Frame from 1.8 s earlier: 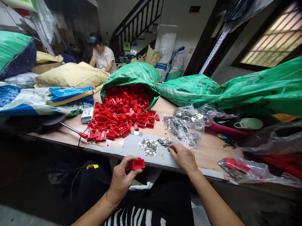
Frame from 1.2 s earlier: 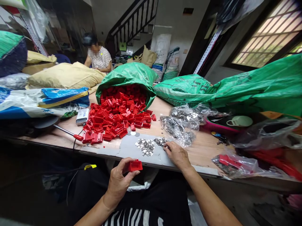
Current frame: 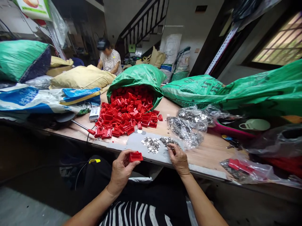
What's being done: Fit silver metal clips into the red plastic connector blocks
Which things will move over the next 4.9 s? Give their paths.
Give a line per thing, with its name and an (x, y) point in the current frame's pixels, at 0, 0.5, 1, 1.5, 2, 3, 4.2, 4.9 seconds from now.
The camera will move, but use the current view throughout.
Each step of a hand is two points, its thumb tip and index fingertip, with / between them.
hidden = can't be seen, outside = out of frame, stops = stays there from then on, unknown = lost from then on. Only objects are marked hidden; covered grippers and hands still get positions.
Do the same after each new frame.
red plastic connector block: (136, 156) (152, 178) (149, 178) (146, 177) (146, 178) (140, 161) (143, 163) (146, 172)
left hand: (139, 161)/(134, 153) (155, 185)/(153, 172) (152, 185)/(150, 172) (152, 184)/(148, 171) (148, 184)/(146, 173) (141, 166)/(138, 156) (144, 167)/(144, 158) (149, 177)/(148, 166)
right hand: (169, 147)/(167, 145) (168, 147)/(167, 145) (168, 147)/(167, 145) (168, 146)/(167, 144) (169, 147)/(167, 145) (167, 147)/(166, 146) (149, 161)/(152, 162) (153, 170)/(151, 166)

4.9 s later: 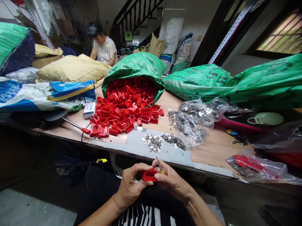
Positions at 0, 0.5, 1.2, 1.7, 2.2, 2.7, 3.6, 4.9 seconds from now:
red plastic connector block: (149, 175) (141, 164) (141, 160) (143, 163) (144, 163) (143, 162) (140, 155) (137, 148)
small yellow-handled screwdriver: (160, 169) (161, 161) (162, 151) (158, 159) (157, 160) (156, 160) (150, 155) (143, 154)
left hand: (152, 181)/(151, 169) (144, 167)/(140, 157) (146, 164)/(142, 154) (146, 167)/(143, 157) (147, 166)/(146, 157) (146, 165)/(146, 156) (142, 157)/(143, 148) (138, 152)/(142, 145)
right hand: (156, 174)/(154, 168) (154, 151)/(150, 150) (155, 150)/(155, 153) (148, 157)/(151, 161) (149, 156)/(152, 161) (147, 158)/(152, 162) (150, 153)/(149, 154) (146, 155)/(141, 155)

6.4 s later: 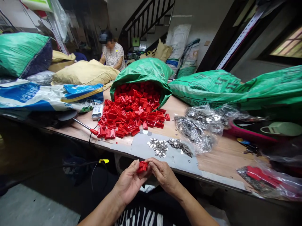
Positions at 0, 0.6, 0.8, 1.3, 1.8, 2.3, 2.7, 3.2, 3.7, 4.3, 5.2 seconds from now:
red plastic connector block: (135, 132) (135, 132) (136, 130) (144, 165) (147, 170) (148, 165) (148, 166) (148, 168) (149, 168) (149, 168) (155, 181)
small yellow-handled screwdriver: hidden hidden hidden hidden hidden hidden (163, 166) (162, 168) (162, 167) (163, 165) (165, 177)
left hand: (140, 161)/(140, 164) (138, 168)/(138, 162) (138, 168)/(139, 163) (146, 168)/(144, 160) (151, 173)/(148, 168) (151, 169)/(146, 160) (153, 172)/(150, 161) (153, 174)/(151, 162) (152, 173)/(151, 162) (153, 173)/(151, 163) (158, 188)/(158, 175)
right hand: (149, 162)/(142, 163) (139, 132)/(137, 127) (140, 129)/(138, 128) (153, 161)/(152, 163) (184, 154)/(185, 154) (181, 154)/(180, 153) (159, 165)/(158, 166) (157, 167)/(154, 167) (158, 168)/(155, 168) (159, 164)/(160, 166) (161, 183)/(163, 177)

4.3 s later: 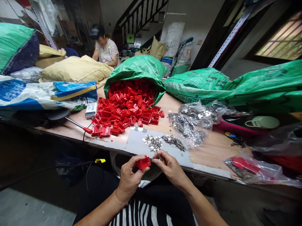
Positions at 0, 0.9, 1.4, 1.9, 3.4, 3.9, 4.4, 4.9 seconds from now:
red plastic connector block: (144, 163) (149, 175) (141, 160) (142, 158) (139, 151) (139, 151) (139, 151) (137, 153)
small yellow-handled screwdriver: (157, 160) (159, 171) hidden hidden (150, 156) (146, 155) (144, 156) (150, 158)
left hand: (147, 168)/(145, 158) (152, 182)/(152, 170) (144, 163)/(141, 155) (142, 158)/(140, 147) (141, 155)/(143, 146) (142, 155)/(144, 147) (143, 155)/(144, 149) (143, 155)/(141, 150)
right hand: (154, 159)/(154, 160) (156, 176)/(157, 171) (159, 150)/(158, 150) (161, 149)/(160, 150) (150, 156)/(146, 154) (148, 155)/(145, 155) (147, 155)/(144, 156) (152, 158)/(147, 154)

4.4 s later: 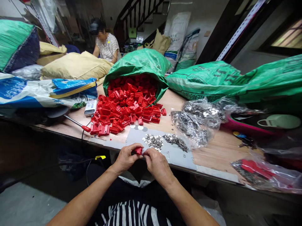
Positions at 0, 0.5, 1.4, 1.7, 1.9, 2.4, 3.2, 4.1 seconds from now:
red plastic connector block: (138, 151) (135, 154) (137, 152) (138, 152) (138, 152) (138, 152) (137, 161) hidden
small yellow-handled screwdriver: (144, 156) (150, 158) (149, 157) (147, 156) (145, 156) hidden hidden hidden
left hand: (142, 155)/(144, 148) (142, 156)/(140, 150) (142, 157)/(143, 149) (142, 157)/(145, 148) (142, 157)/(144, 148) (142, 157)/(144, 150) (135, 155)/(137, 155) (138, 172)/(137, 163)
right hand: (147, 155)/(143, 156) (152, 159)/(147, 154) (149, 158)/(145, 154) (148, 157)/(145, 155) (148, 157)/(144, 156) (146, 156)/(144, 156) (145, 166)/(139, 155) (143, 135)/(141, 130)

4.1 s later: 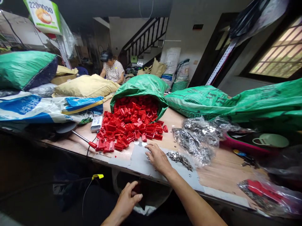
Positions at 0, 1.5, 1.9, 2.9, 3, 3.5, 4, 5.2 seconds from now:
red plastic connector block: (144, 137) (145, 185) (144, 184) (146, 184) (147, 182) (149, 179) (149, 181) (152, 192)
small yellow-handled screwdriver: hidden hidden hidden hidden hidden (168, 182) (164, 183) (162, 187)
left hand: (142, 195)/(140, 184) (150, 189)/(147, 179) (150, 189)/(146, 180) (151, 187)/(148, 179) (151, 184)/(147, 176) (153, 185)/(151, 175) (154, 187)/(153, 177) (157, 199)/(154, 187)
right hand: (147, 152)/(144, 147) (178, 163)/(176, 161) (180, 165)/(178, 165) (184, 173)/(182, 173) (185, 172)/(182, 171) (163, 180)/(161, 181) (159, 181)/(156, 184) (160, 193)/(161, 190)

